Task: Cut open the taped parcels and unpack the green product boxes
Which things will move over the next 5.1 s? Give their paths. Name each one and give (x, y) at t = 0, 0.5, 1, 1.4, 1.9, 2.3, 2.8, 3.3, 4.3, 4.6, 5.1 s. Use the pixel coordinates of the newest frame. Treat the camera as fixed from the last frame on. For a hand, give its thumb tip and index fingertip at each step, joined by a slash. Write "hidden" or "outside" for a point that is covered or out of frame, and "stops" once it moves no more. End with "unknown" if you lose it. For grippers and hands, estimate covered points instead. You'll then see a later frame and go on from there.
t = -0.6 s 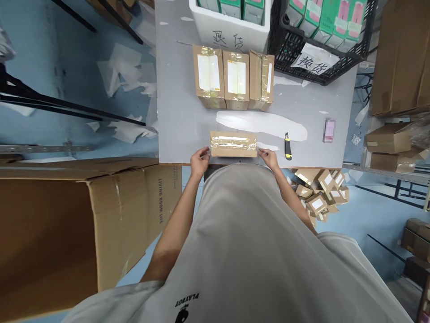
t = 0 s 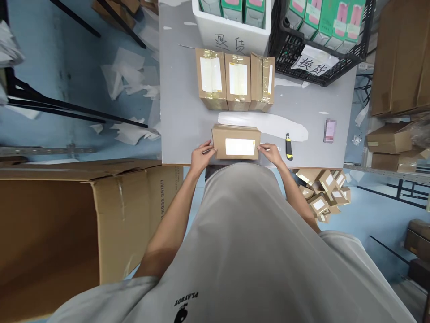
small taped cardboard parcel: (236, 143) (238, 144) (238, 141) (236, 147) (243, 147) (254, 149) (245, 144) (243, 143) (233, 142) (233, 141) (247, 139)
left hand: (216, 149)/(216, 148) (215, 156)/(217, 154) (218, 150)/(217, 148) (214, 147)/(214, 148) (223, 148)/(222, 147) (237, 151)/(233, 147) (232, 147)/(228, 144) (222, 139)/(222, 142) (215, 145)/(212, 143) (214, 145)/(212, 140) (224, 143)/(221, 140)
right hand: (255, 147)/(256, 151) (260, 152)/(259, 154) (257, 146)/(258, 149) (256, 145)/(256, 149) (263, 147)/(262, 150) (277, 145)/(275, 149) unknown

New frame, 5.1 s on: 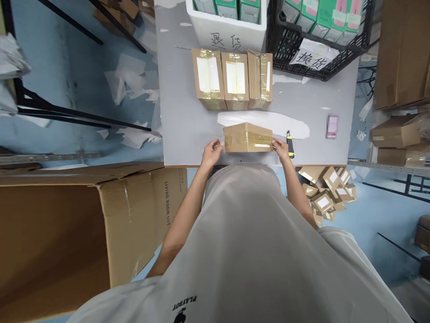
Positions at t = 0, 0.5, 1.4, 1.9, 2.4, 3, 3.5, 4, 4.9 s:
small taped cardboard parcel: (247, 138) (271, 138) (236, 142) (221, 144) (212, 145) (236, 144) (240, 140) (239, 144) (237, 146)
left hand: (224, 143)/(221, 140) (256, 156)/(258, 147) (217, 140)/(219, 143) (199, 143)/(198, 142) (193, 145)/(192, 143) (218, 139)/(214, 135) (221, 147)/(217, 136) (221, 125)/(221, 133) (204, 124)/(199, 121)
right hand: (270, 137)/(270, 139) (284, 137)/(279, 137) (261, 142)/(263, 142) (236, 152)/(233, 144) (207, 165)/(203, 149) (256, 133)/(256, 145) (254, 144)/(255, 148) unknown

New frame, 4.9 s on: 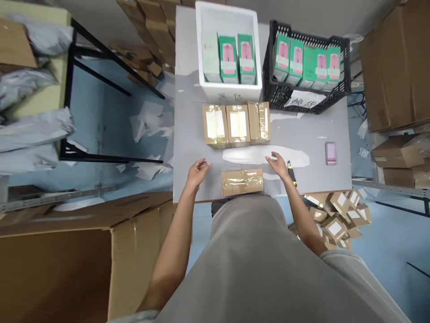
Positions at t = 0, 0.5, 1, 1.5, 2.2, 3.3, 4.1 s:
small taped cardboard parcel: (243, 182) (243, 182) (243, 182) (243, 182) (243, 180) (233, 182) (236, 183)
row of three taped parcels: (236, 124) (236, 126) (211, 124) stops
yellow and black utility knife: (292, 173) (292, 173) (292, 173) (291, 166) (270, 171) (234, 182) (250, 178)
left hand: (212, 164)/(208, 159) (216, 142)/(210, 138) (192, 140)/(184, 135) (214, 165)/(211, 166) (227, 173)/(224, 169) (235, 187)/(233, 174) (236, 187)/(235, 175)
right hand: (265, 157)/(269, 153) (262, 134)/(262, 135) (241, 135)/(241, 135) (282, 162)/(288, 158) (266, 160)/(268, 165) (237, 184)/(239, 178) (251, 180)/(252, 178)

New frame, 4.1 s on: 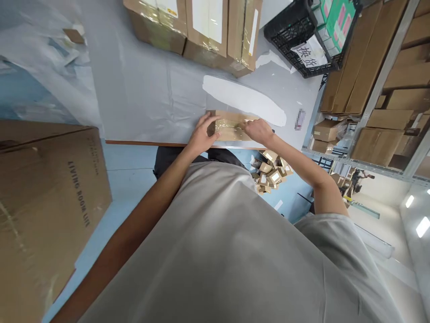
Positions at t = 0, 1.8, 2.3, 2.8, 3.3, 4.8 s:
small taped cardboard parcel: (232, 127) (222, 122) (236, 125) stops
yellow and black utility knife: (246, 125) (273, 134) (269, 138) (248, 141) (249, 136) (242, 145)
left hand: (223, 133)/(220, 118) (195, 122)/(187, 111) (209, 111)/(209, 108) (213, 116)/(209, 110) (215, 114)/(210, 110) (216, 113)/(211, 112)
right hand: (246, 128)/(242, 127) (240, 122)/(241, 126) (243, 134)/(243, 129) (221, 139)/(219, 127) (221, 136)/(215, 133) (223, 150)/(217, 147)

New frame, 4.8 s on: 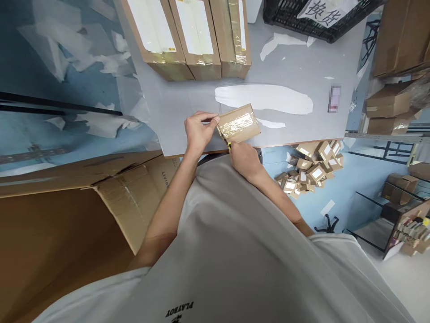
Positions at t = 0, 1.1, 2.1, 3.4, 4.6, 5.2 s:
yellow and black utility knife: (228, 144) (257, 130) (257, 132) (258, 131) (264, 131) (224, 130)
left hand: (221, 117)/(219, 117) (253, 137)/(256, 126) (253, 143)/(257, 127) (256, 144)/(257, 125) (216, 138)/(215, 128) (218, 138)/(213, 121)
right hand: (232, 151)/(229, 149) (255, 134)/(255, 126) (259, 139)/(258, 136) (259, 140)/(258, 137) (258, 124)/(260, 131) (225, 133)/(226, 131)

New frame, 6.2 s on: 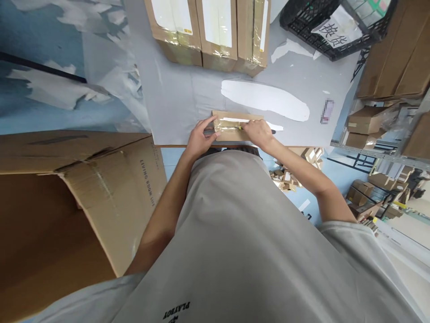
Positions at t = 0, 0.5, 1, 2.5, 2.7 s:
small taped cardboard parcel: (236, 127) (238, 129) (237, 128) (263, 118) (266, 117)
yellow and black utility knife: (247, 127) (272, 134) (271, 132) (287, 114) (291, 117)
left hand: (222, 133)/(216, 117) (222, 133)/(216, 117) (219, 130)/(212, 116) (243, 110)/(239, 106) (250, 107)/(246, 103)
right hand: (247, 129)/(246, 128) (273, 135)/(268, 135) (269, 134)/(267, 133) (278, 115)/(278, 118) (273, 124)/(275, 122)

